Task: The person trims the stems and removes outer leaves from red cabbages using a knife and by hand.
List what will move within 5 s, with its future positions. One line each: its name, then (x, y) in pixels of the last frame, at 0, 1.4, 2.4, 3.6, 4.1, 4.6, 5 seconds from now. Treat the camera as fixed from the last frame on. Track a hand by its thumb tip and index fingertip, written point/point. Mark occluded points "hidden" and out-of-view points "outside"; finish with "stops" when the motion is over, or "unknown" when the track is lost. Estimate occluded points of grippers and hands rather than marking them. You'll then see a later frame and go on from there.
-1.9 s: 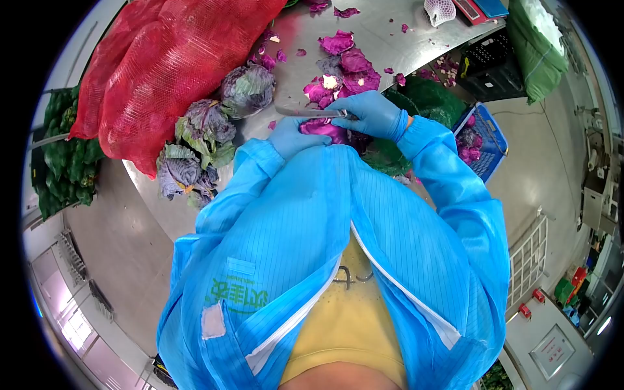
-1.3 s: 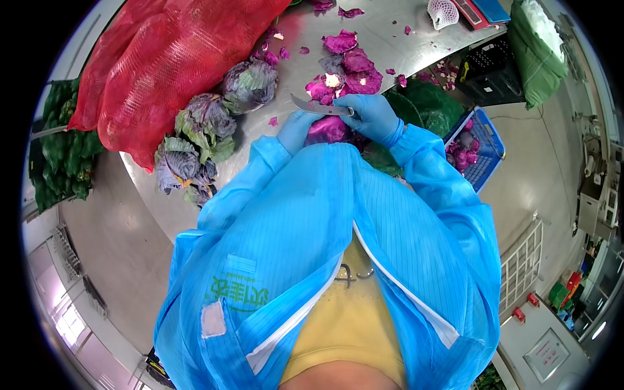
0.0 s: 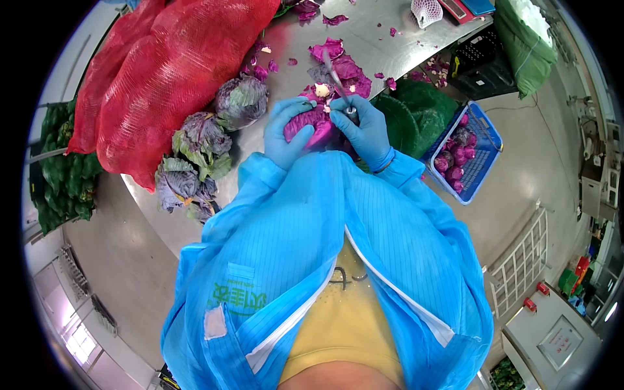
small kitchen knife: (339, 86) (312, 95) (345, 105) (369, 82) (349, 83) (342, 82) (353, 109)
trimmed red cabbage: (310, 127) (314, 139) (316, 136) (327, 129) (318, 115) (314, 116) (319, 118)
left hand: (311, 128)/(310, 108) (297, 116)/(319, 115) (301, 114)/(323, 112) (302, 123)/(324, 120) (329, 135)/(303, 95) (317, 134)/(314, 110) (322, 132)/(311, 109)
right hand: (333, 114)/(338, 104) (328, 124)/(333, 114) (333, 111)/(336, 110) (348, 99)/(352, 99) (330, 114)/(344, 100) (334, 114)/(338, 106) (347, 110)/(344, 99)

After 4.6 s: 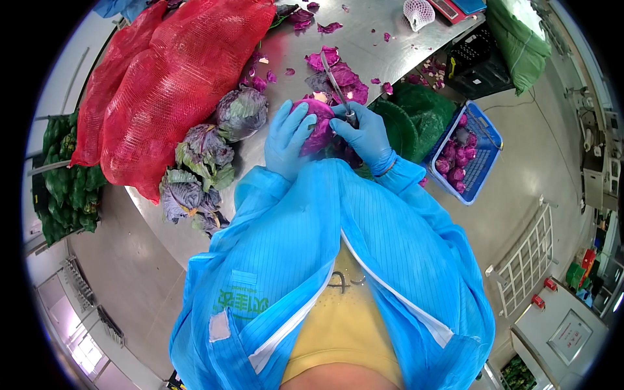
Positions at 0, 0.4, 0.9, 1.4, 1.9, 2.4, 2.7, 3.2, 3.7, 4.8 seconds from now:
small kitchen knife: (338, 91) (350, 117) (394, 126) (404, 164) (409, 148) (411, 153) (413, 157) (393, 132) (347, 118) (350, 101)
trimmed red cabbage: (312, 126) (316, 127) (337, 95) (370, 28) outside stops
red cabbage with greyish outer leaves: (241, 113) (241, 113) (241, 113) (241, 113) (241, 113) (241, 113) (241, 113) (247, 104) (267, 124) (297, 114)
pile of purple cabbage leaves: (334, 76) (334, 76) (334, 76) (334, 76) (330, 104) (354, 144) (350, 151) (350, 151) (350, 151) hidden
left hand: (316, 142)/(312, 119) (321, 141)/(309, 118) (322, 90)/(331, 83) (363, 15)/(368, 30) (349, 99)/(340, 62) (367, 153)/(380, 120) (351, 123)/(352, 94) (259, 110)/(224, 91) (262, 115)/(235, 109) (314, 138)/(310, 115)
right hand: (332, 122)/(336, 114) (345, 118)/(341, 107) (373, 136)/(391, 120) (394, 165)/(398, 161) (392, 149)/(395, 145) (395, 154)/(398, 149) (404, 155)/(406, 150) (386, 129)/(385, 121) (338, 121)/(338, 109) (346, 107)/(353, 101)

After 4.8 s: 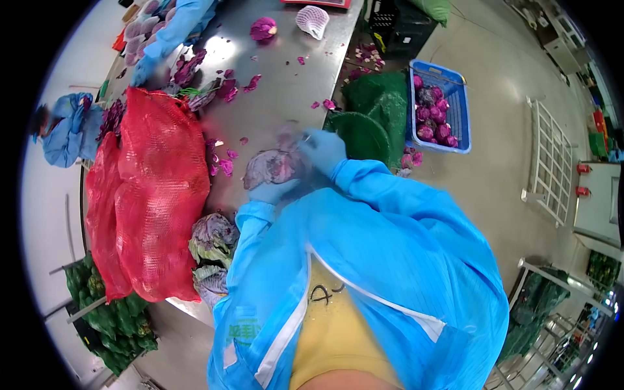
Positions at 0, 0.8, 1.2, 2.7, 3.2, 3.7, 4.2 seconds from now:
small kitchen knife: (300, 138) (268, 161) (265, 155) (304, 166) (307, 163) (304, 164) (295, 170)
red cabbage with greyish outer leaves: (270, 172) (272, 177) (278, 178) (290, 175) (292, 173) (290, 183) (280, 180)
left hand: (294, 183)/(281, 166) (307, 184)/(292, 160) (302, 187)/(289, 165) (303, 189)/(268, 164) (307, 188)/(273, 163) (308, 198)/(269, 176) (301, 189)/(262, 171)
right hand: (300, 146)/(303, 137) (281, 181)/(277, 151) (277, 166)/(277, 153) (312, 178)/(315, 171) (316, 176)/(318, 167) (316, 173)/(315, 154) (297, 184)/(289, 165)

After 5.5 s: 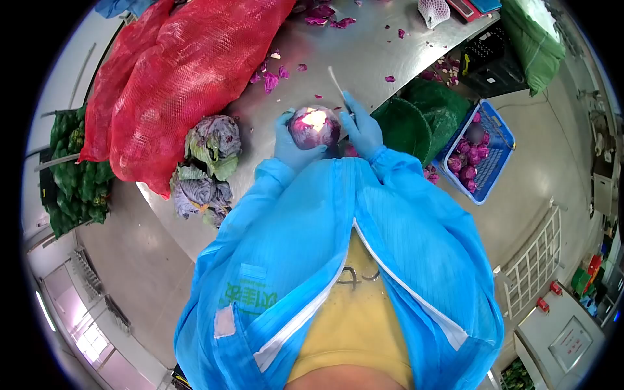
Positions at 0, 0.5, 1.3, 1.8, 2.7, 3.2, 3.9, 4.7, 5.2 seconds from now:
small kitchen knife: (341, 95) (313, 125) (332, 108) (359, 116) (324, 117) (359, 109) (324, 120) (320, 104) (340, 99)
red cabbage with greyish outer leaves: (314, 130) (304, 131) (307, 129) (292, 138) (307, 129) (315, 127) (313, 126) (315, 128) (310, 127)
left hand: (324, 146)/(297, 112) (322, 149)/(282, 119) (318, 148)/(284, 115) (299, 141)/(272, 136) (322, 142)/(283, 118) (319, 146)/(298, 104) (327, 147)/(297, 109) (328, 149)/(298, 110) (316, 151)/(295, 107)
right hand: (344, 114)/(350, 97) (323, 135)/(322, 110) (324, 112)/(331, 107) (350, 119)/(355, 114) (321, 131)/(324, 118) (360, 126)/(362, 105) (332, 129)/(331, 107) (323, 120)/(331, 108) (331, 102)/(343, 91)

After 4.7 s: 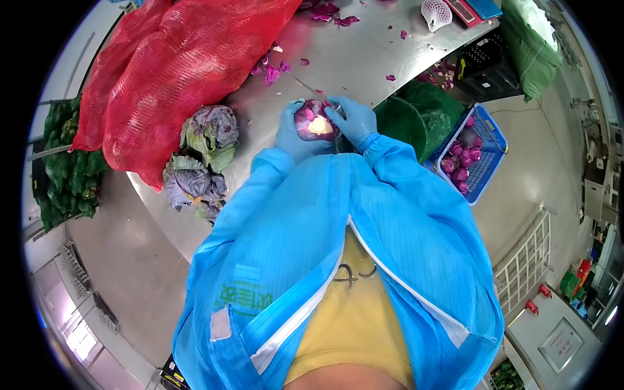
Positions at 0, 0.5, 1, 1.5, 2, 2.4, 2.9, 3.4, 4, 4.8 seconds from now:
small kitchen knife: (322, 97) (341, 95) (334, 93) (362, 98) (331, 102) (317, 110) (314, 108) (331, 102) (359, 95) (306, 97)
red cabbage with greyish outer leaves: (316, 122) (310, 121) (309, 122) (294, 122) (314, 119) (311, 120) (311, 117) (320, 116) (314, 123) (313, 122)
left hand: (328, 143)/(300, 103) (316, 145)/(296, 100) (311, 144)/(293, 99) (297, 120)/(278, 116) (325, 139)/(292, 106) (323, 141)/(292, 103) (324, 136)/(294, 101) (329, 137)/(302, 100) (324, 143)/(294, 107) (324, 143)/(297, 106)
right hand: (325, 113)/(332, 102) (333, 97)/(344, 87) (329, 98)/(336, 93) (350, 117)/(356, 117) (331, 120)/(341, 99) (331, 121)/(326, 98) (330, 118)/(326, 98) (335, 110)/(334, 98) (350, 97)/(360, 99) (322, 106)/(325, 99)

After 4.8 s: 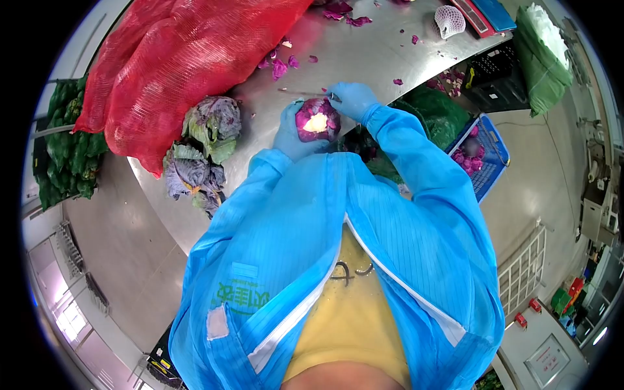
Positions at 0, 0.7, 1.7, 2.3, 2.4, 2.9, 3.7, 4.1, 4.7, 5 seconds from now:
small kitchen knife: (312, 95) (322, 98) (337, 112) (338, 116) (352, 119) (326, 87) (363, 109) (320, 104) (306, 106) (306, 102)
red cabbage with greyish outer leaves: (317, 121) (309, 121) (308, 114) (309, 112) (304, 111) (300, 113) (301, 121) stops
left hand: (326, 142)/(302, 104) (317, 141)/(295, 101) (319, 131)/(293, 97) (321, 130)/(292, 99) (317, 121)/(289, 98) (307, 125)/(280, 99) (307, 138)/(277, 107) (314, 135)/(284, 101) (316, 138)/(283, 107) (317, 135)/(284, 107)
right hand: (328, 106)/(331, 99) (325, 118)/(324, 104) (331, 117)/(336, 105) (328, 125)/(332, 117) (341, 126)/(345, 119) (319, 105)/(322, 96) (352, 109)/(361, 100) (322, 107)/(318, 93) (321, 114)/(316, 100) (321, 111)/(318, 99)

